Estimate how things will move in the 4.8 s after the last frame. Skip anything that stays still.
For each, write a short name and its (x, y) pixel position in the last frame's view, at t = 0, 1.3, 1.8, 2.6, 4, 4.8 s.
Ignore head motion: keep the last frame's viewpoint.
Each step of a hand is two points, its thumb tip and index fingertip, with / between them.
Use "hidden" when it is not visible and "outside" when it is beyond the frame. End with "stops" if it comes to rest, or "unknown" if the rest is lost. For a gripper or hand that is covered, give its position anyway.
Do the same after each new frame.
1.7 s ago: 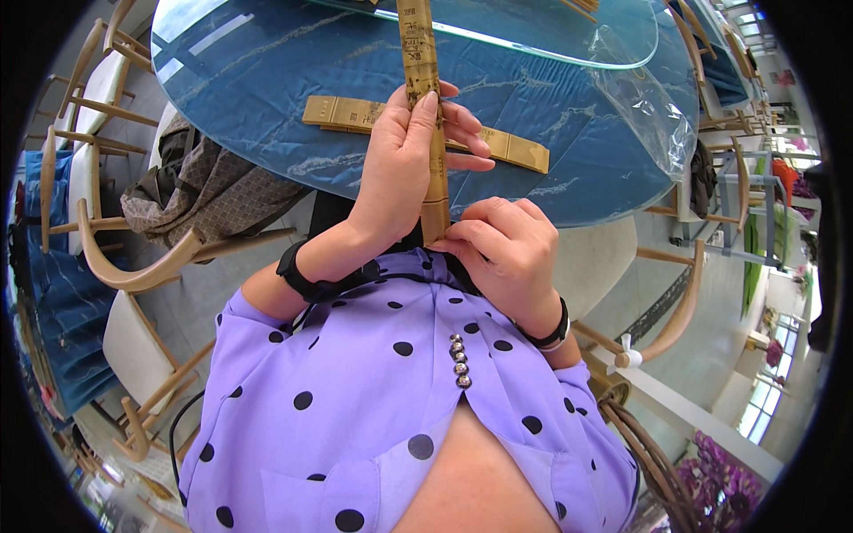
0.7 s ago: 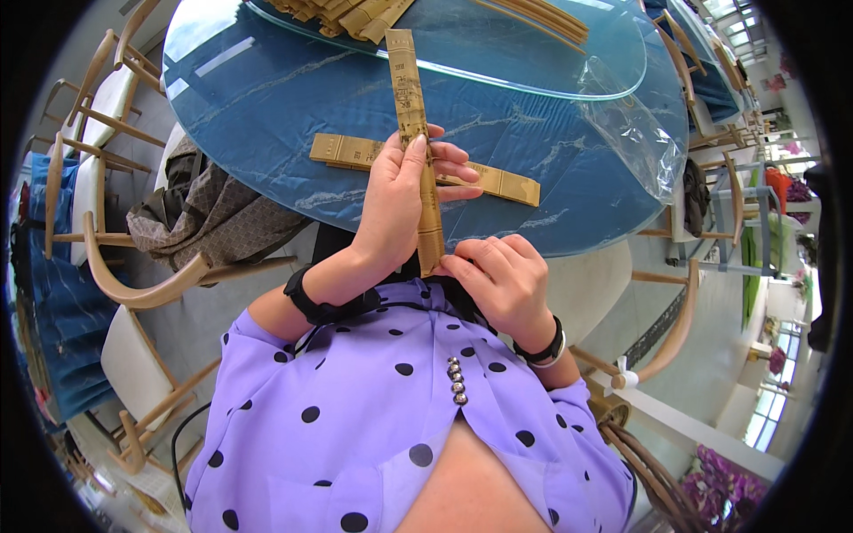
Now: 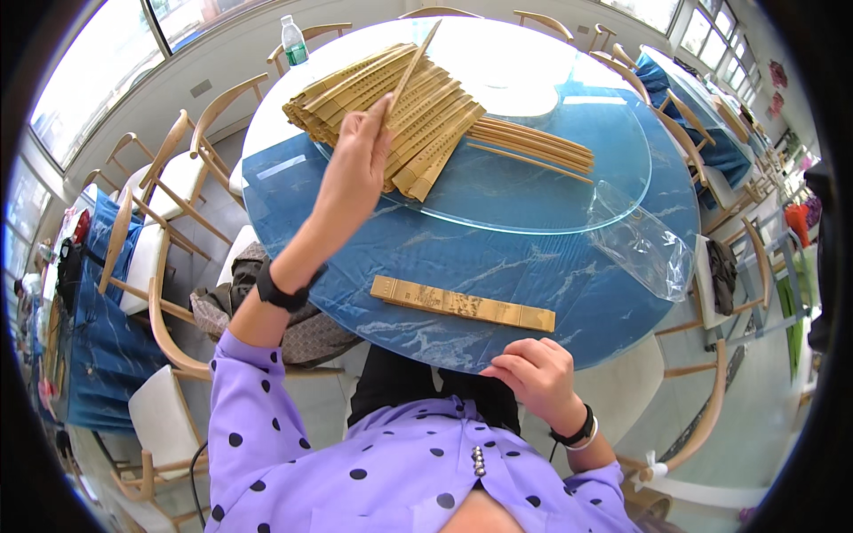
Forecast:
pair of wooden chopsticks: hidden hidden hidden hidden (532, 369) (571, 350)
left hand: (389, 132)/(387, 94) (416, 294)/(419, 260) (440, 327)/(438, 305) (444, 331)/(446, 312) (459, 332)/(462, 346) (481, 330)/(479, 294)
right hand: (486, 371)/(503, 365) (527, 152)/(538, 128) (519, 157)/(531, 132) (519, 174)/(524, 164) (463, 377)/(488, 370) (534, 332)/(548, 334)

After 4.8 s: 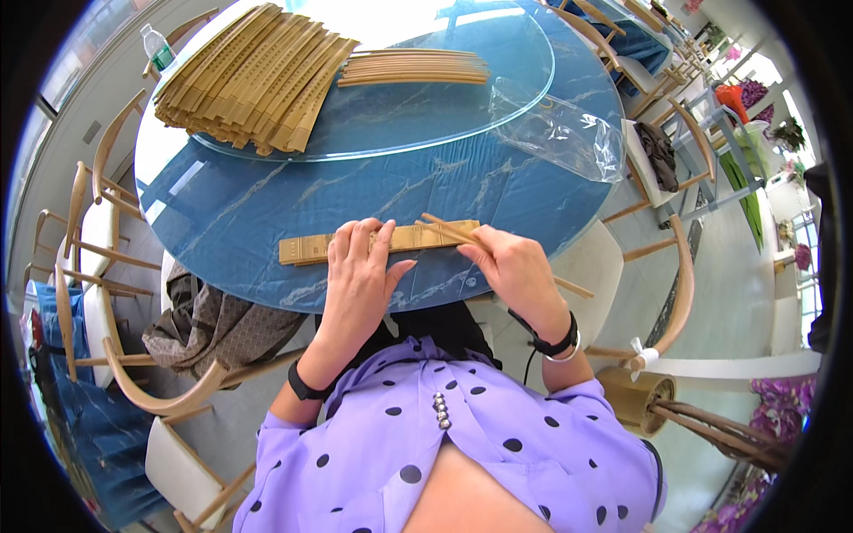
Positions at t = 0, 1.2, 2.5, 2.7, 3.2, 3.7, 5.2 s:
printed brown paper chopstick sleeve: (389, 240) (360, 261) (358, 250) (349, 249) (348, 249) (340, 249) (357, 251)
pair of wooden chopsticks: (509, 257) (490, 244) (477, 250) (509, 248) (526, 248) (518, 240) (478, 262)
left hand: (405, 262)/(390, 225) (447, 272)/(444, 219) (440, 275)/(434, 241) (421, 264)/(413, 230) (421, 266)/(411, 229) (424, 268)/(402, 230) (434, 282)/(421, 269)
right hand: (462, 248)/(479, 247) (459, 242)/(457, 247) (443, 263)/(447, 253) (474, 247)/(490, 246) (474, 255)/(499, 237) (482, 248)/(496, 228) (442, 280)/(441, 276)

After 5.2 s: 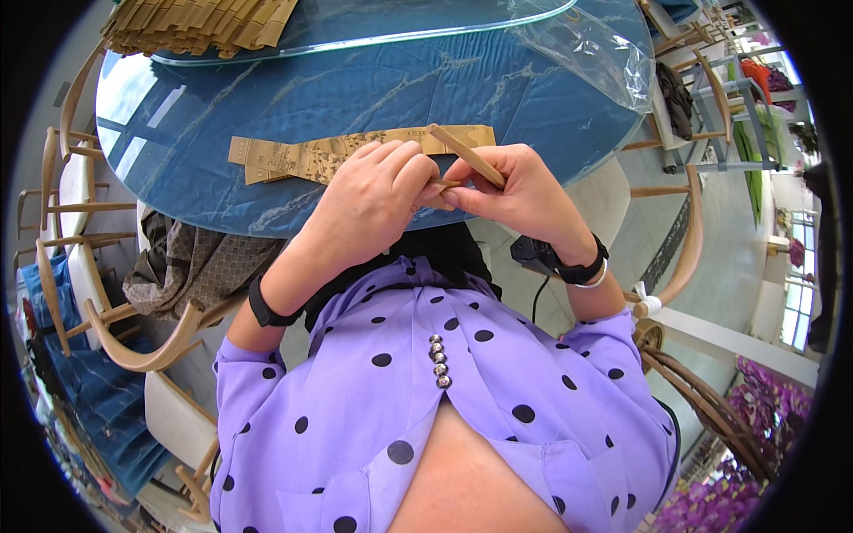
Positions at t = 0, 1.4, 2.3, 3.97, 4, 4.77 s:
printed brown paper chopstick sleeve: (340, 160) (337, 157) (339, 158) (253, 140) (252, 141) (293, 133)
pair of wooden chopsticks: (493, 177) (539, 178) (545, 181) (447, 197) stops
left hand: (436, 199)/(421, 181) (433, 186)/(426, 157) (437, 187)/(428, 158) (294, 148)/(330, 146) (299, 148)/(334, 145) (353, 148)/(378, 172)
right hand: (447, 196)/(445, 191) (495, 183)/(534, 174) (495, 180)/(513, 156) (539, 233)/(531, 217) (540, 235)/(530, 220) (534, 221)/(526, 228)

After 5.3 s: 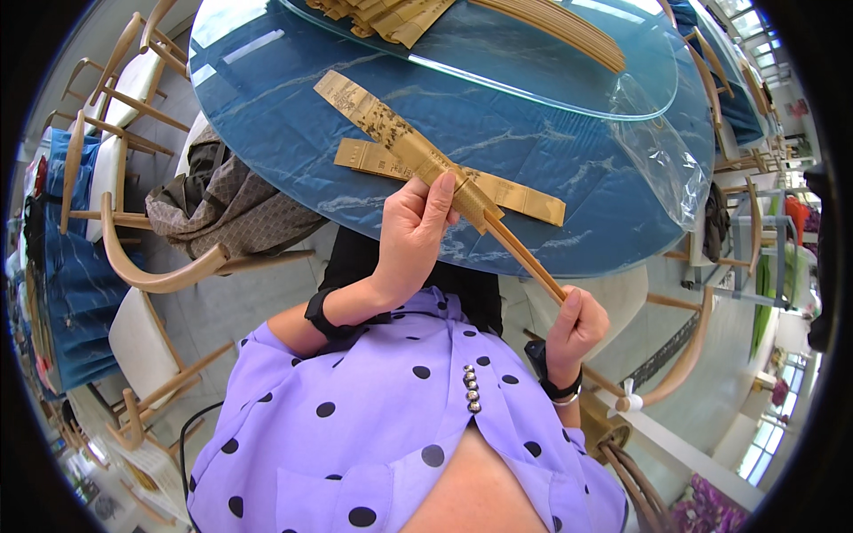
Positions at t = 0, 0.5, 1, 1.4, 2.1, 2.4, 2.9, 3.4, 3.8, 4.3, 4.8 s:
printed brown paper chopstick sleeve: (407, 145) (410, 139) (424, 155) (432, 162) (449, 176) (456, 183) (467, 197) (469, 201) (464, 199) (462, 197) (457, 192)
pair of wooden chopsticks: (508, 240) (509, 241) (522, 258) (536, 273) (549, 285) (558, 289) hidden hidden hidden hidden hidden
left hand: (445, 176)/(462, 200) (439, 167)/(455, 187) (441, 172)/(459, 189) (429, 160)/(443, 186) (425, 151)/(449, 148) (422, 147)/(448, 145) (417, 151)/(446, 147) (407, 142)/(437, 139) (390, 136)/(420, 133) (383, 131)/(412, 127) (383, 131)/(420, 125)
right hand: (572, 288)/(561, 297) (566, 288)/(556, 295) (563, 287)/(553, 294) (568, 290)/(556, 295) (568, 288)/(556, 294) (579, 291)/(563, 296) (577, 288)/(561, 291) (582, 292)/(568, 275) (580, 298)/(568, 267) (566, 290)/(560, 294) (562, 294)/(558, 298)

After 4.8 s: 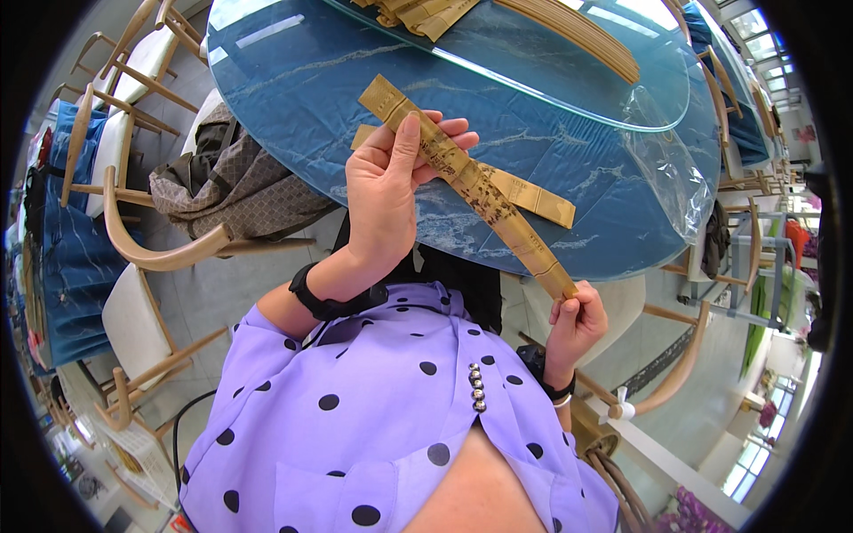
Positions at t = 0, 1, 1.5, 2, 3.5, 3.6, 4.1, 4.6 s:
printed brown paper chopstick sleeve: (473, 185) (453, 180) (452, 182) (450, 182) outside outside outside hidden
left hand: (406, 118)/(442, 116) (413, 98)/(437, 102) (424, 93)/(444, 103) (428, 93)/(445, 103) outside outside outside (443, 7)/outside
right hand: (568, 295)/(563, 298) (511, 306)/(519, 295) (492, 304)/(508, 295) (495, 305)/(498, 290) (501, 281)/(523, 253) (510, 278)/(535, 251) (563, 239)/(580, 231) (581, 57)/(589, 49)

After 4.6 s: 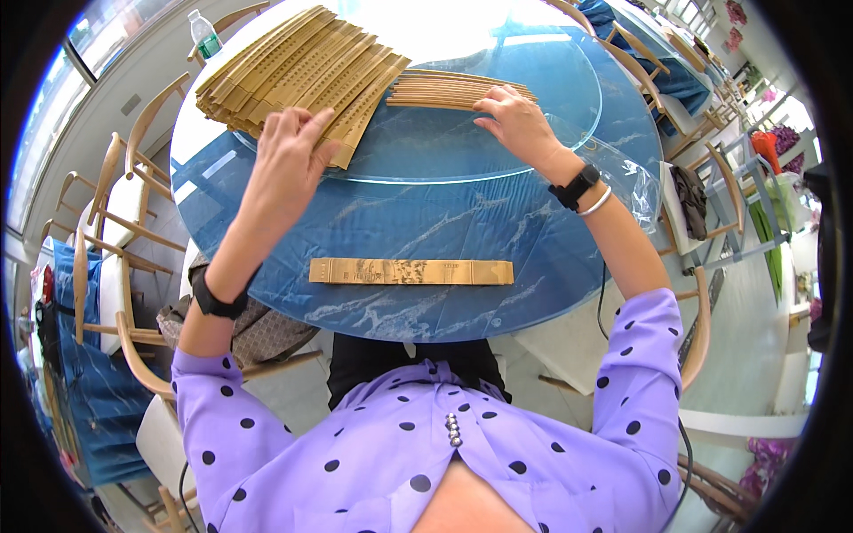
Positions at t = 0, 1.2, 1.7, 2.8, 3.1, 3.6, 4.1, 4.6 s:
printed brown paper chopstick sleeve: (412, 272) (412, 272) (412, 272) (412, 272) (418, 272) (411, 272) (395, 291) (395, 288)
pair of wooden chopsticks: hidden (440, 196) (466, 287) (550, 281) (537, 281) (533, 261) (526, 280) (520, 285)
left hand: (337, 143)/(326, 109) (362, 269)/(349, 237) (376, 258)/(389, 267) (450, 285)/(451, 253) (453, 289)/(456, 258) (447, 283)/(449, 252) (477, 312)/(485, 259) (474, 328)/(480, 276)
right hand: (476, 121)/(482, 109) (467, 202)/(476, 195) (484, 291)/(494, 286) (524, 274)/(535, 276) (507, 277)/(509, 272) (503, 264)/(508, 254) (490, 288)/(486, 286) (484, 308)/(482, 305)

